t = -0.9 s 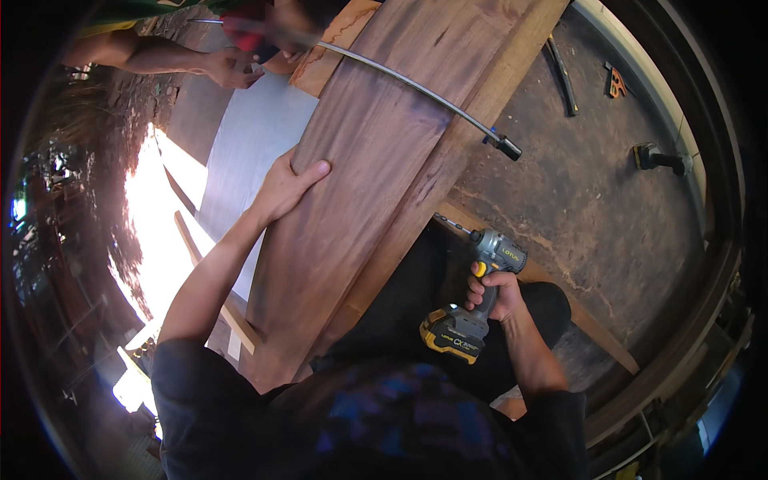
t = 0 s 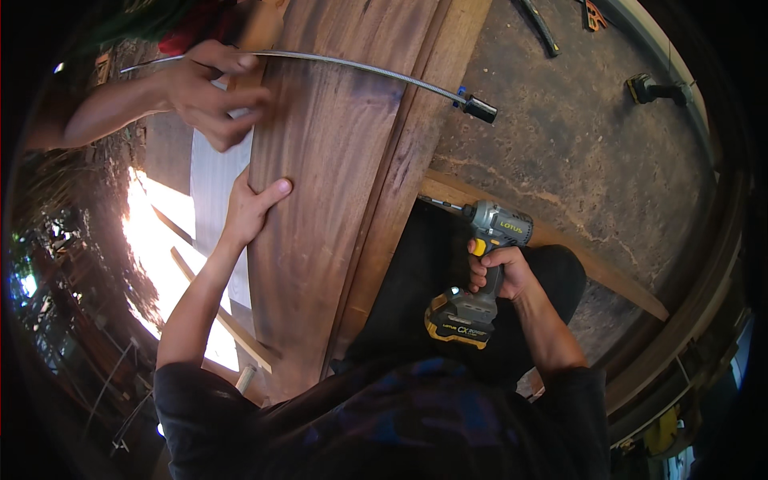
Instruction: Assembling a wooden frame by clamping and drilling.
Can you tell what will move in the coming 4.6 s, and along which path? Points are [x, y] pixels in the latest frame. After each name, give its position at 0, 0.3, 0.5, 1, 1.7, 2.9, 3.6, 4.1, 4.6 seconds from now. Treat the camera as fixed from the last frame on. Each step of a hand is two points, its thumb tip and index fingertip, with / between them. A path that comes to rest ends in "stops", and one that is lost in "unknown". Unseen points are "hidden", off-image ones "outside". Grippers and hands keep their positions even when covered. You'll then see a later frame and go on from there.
grey and yellow cordless impact driver: [485, 271] [483, 273] [482, 272] [479, 270] [475, 271] [471, 266] [463, 255] [464, 240] [493, 248]
left hand: [290, 182]/[279, 162] [289, 185]/[280, 165] [293, 188]/[283, 167] [289, 190]/[279, 170] [290, 188]/[281, 170] [287, 181]/[282, 160] [284, 165]/[277, 145] [310, 210]/[262, 188] [351, 258]/[294, 229]
right hand: [489, 261]/[475, 249] [488, 260]/[475, 248] [486, 260]/[474, 248] [482, 263]/[471, 252] [477, 265]/[467, 252] [470, 255]/[461, 245] [459, 241]/[449, 231] [464, 225]/[455, 221] [500, 238]/[481, 221]

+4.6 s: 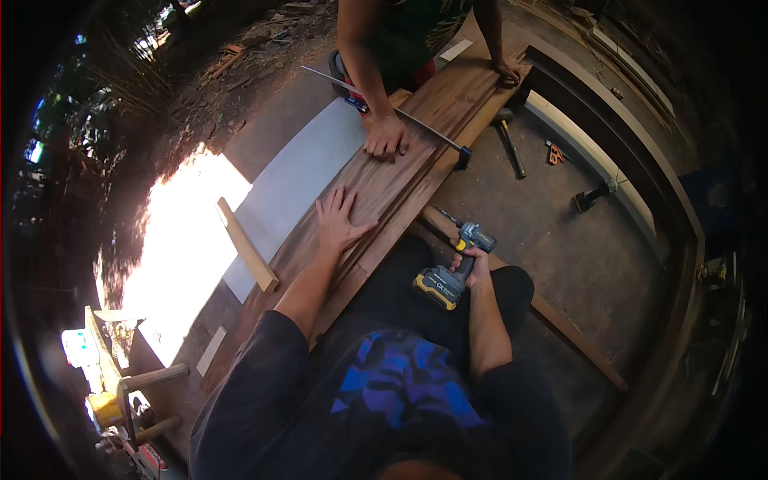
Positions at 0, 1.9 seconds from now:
grey and yellow cordless impact driver: [460, 263] [532, 314]
left hand: [374, 223]/[352, 192] [362, 168]/[339, 166]
right hand: [465, 251]/[454, 243] [554, 308]/[546, 284]

